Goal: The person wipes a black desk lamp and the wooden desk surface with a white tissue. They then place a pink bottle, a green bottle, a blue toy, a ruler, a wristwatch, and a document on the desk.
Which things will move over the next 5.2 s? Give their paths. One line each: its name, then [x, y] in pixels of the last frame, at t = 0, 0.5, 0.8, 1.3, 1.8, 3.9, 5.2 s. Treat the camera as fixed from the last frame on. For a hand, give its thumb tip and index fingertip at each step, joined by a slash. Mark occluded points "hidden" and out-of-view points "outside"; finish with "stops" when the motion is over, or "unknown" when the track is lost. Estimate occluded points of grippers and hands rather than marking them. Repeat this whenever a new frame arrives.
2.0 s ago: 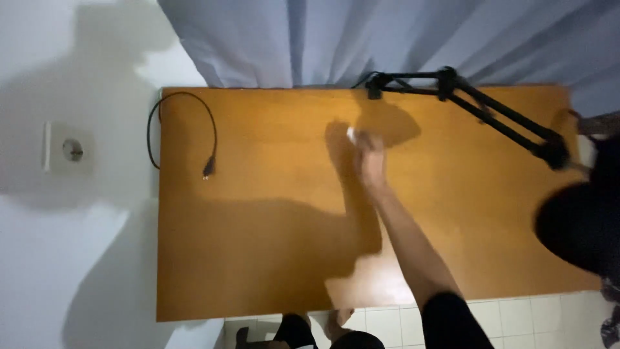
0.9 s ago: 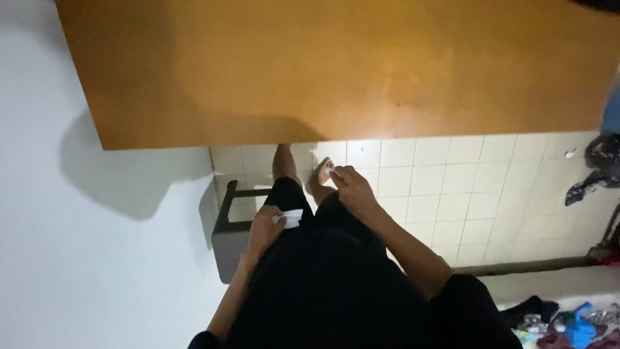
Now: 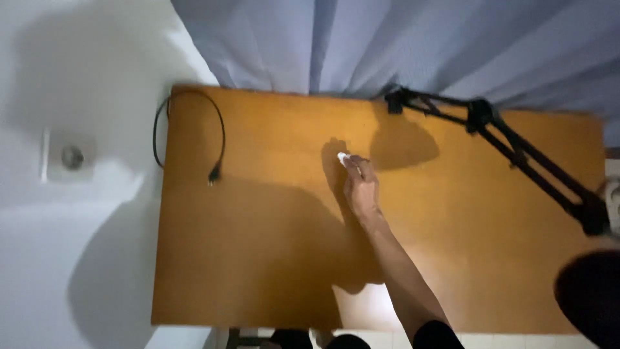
crumpled white tissue: [343, 158] [331, 107] [329, 215] outside [434, 274] [399, 266] [503, 303]
folded white tissue: outside outside outside outside outside outside [519, 302]
right hand: [354, 168]/[344, 159] [338, 118]/[332, 114] [332, 220]/[329, 210] outside [436, 282]/[430, 276] [391, 271]/[385, 262] [597, 287]/[575, 263]

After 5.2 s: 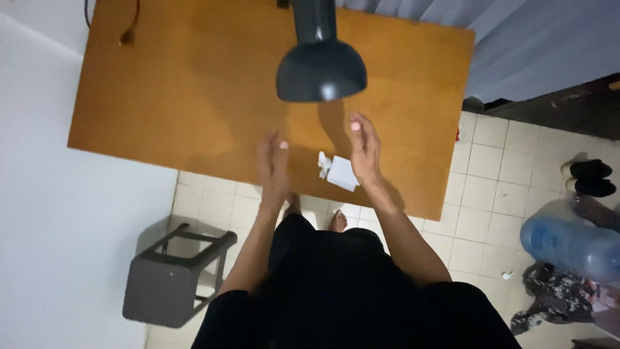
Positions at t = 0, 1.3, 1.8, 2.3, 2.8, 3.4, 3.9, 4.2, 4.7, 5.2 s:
black swing-arm desk lamp: [321, 63] outside outside outside outside hidden hidden hidden hidden hidden
left hand: [287, 142]/[272, 128] [428, 35]/outside [335, 131]/[335, 115] [287, 203]/[290, 196] [314, 267]/[312, 263] [375, 342]/[373, 333] outside outside outside outside
right hand: [357, 124]/[356, 114] [431, 37]/[424, 24] [384, 117]/[380, 111] [324, 219]/[327, 210] [315, 316]/[317, 313] outside outside outside outside outside

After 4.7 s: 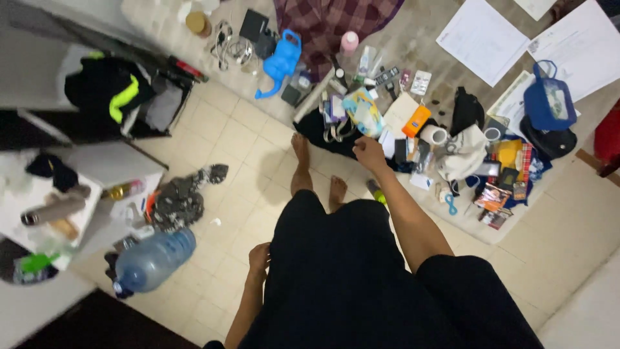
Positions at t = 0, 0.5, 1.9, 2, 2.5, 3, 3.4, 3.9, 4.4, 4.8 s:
pink bottle with white cap: [349, 43] [344, 39] outside outside outside outside outside outside outside outside
left hand: [272, 241]/[271, 242] [239, 158]/[242, 161] [343, 344]/[373, 324] outside outside outside outside outside outside outside
right hand: [355, 148]/[355, 143] [339, 63]/[361, 51] [346, 340]/[372, 339] outside outside outside outside outside outside outside

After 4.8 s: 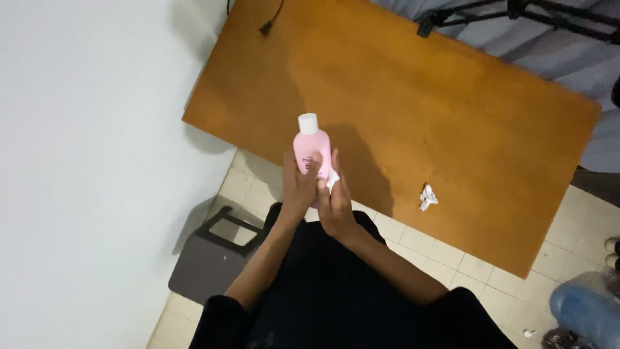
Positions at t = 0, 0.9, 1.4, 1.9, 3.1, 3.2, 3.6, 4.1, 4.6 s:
folded white tissue: [332, 178] [302, 101] [326, 23] [331, 8] [328, 161] [326, 160] [350, 148] stops
pink bottle with white cap: [312, 155] [273, 70] outside outside outside stops
left hand: [318, 153]/[308, 152] [286, 77]/[272, 49] outside outside [277, 151]/[282, 138] [286, 168]/[293, 159] [328, 224]/[334, 219] [404, 332]/[404, 324] outside
right hand: [324, 180]/[334, 156] [291, 80]/[284, 87] [321, 1]/outside outside [319, 148]/[346, 144] [320, 153]/[344, 148] [343, 251]/[348, 248] outside outside

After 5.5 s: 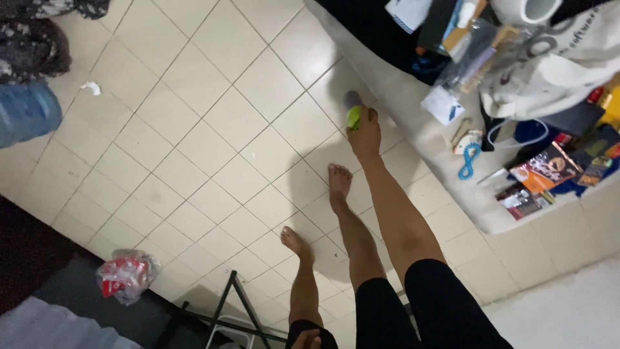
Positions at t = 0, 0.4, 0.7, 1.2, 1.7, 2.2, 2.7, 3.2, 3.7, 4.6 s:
spray can with green cap: [354, 111] [324, 170] [280, 343] outside outside outside outside outside outside outside
left hand: [315, 328]/[316, 323] [331, 337]/[327, 330] outside outside outside outside outside outside outside outside
right hand: [348, 129]/[362, 105] [324, 192]/[329, 164] outside/[276, 336] outside outside outside outside outside outside outside

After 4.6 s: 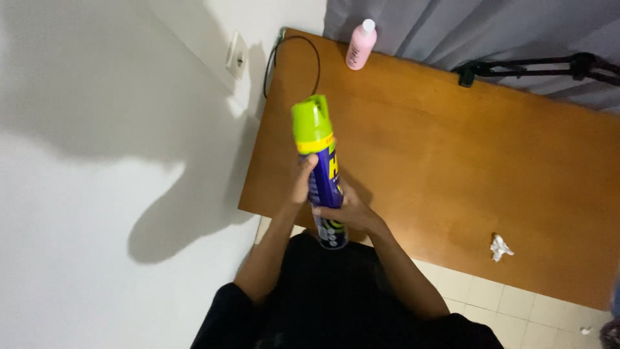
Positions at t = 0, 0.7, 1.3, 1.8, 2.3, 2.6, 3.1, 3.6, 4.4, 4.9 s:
folded white tissue: hidden [338, 147] hidden hidden hidden [346, 94] hidden hidden [368, 192] [401, 225]
pink bottle with white cap: [360, 46] [360, 46] [360, 46] [360, 46] [360, 46] [360, 46] [354, 62] [340, 51] [341, 41] [341, 41]
spray can with green cap: [322, 173] [309, 97] [332, 46] [328, 18] [314, 3] stops
left hand: [316, 163]/[324, 145] [326, 108]/[297, 91] [345, 60]/[325, 34] [340, 32]/[318, 13] [324, 17]/outside [314, 59]/[302, 51] [353, 64]/[340, 45] [342, 70]/[327, 52] [347, 69]/[335, 66] [345, 174]/[335, 154]
right hand: [314, 215]/[320, 182] [346, 144]/[346, 129] [319, 89]/[331, 77] [316, 70]/[327, 58] [314, 63]/[328, 46] [340, 89]/[352, 83] [347, 65]/[356, 60] [337, 77]/[354, 65] [365, 188]/[369, 183] [424, 203]/[423, 197]

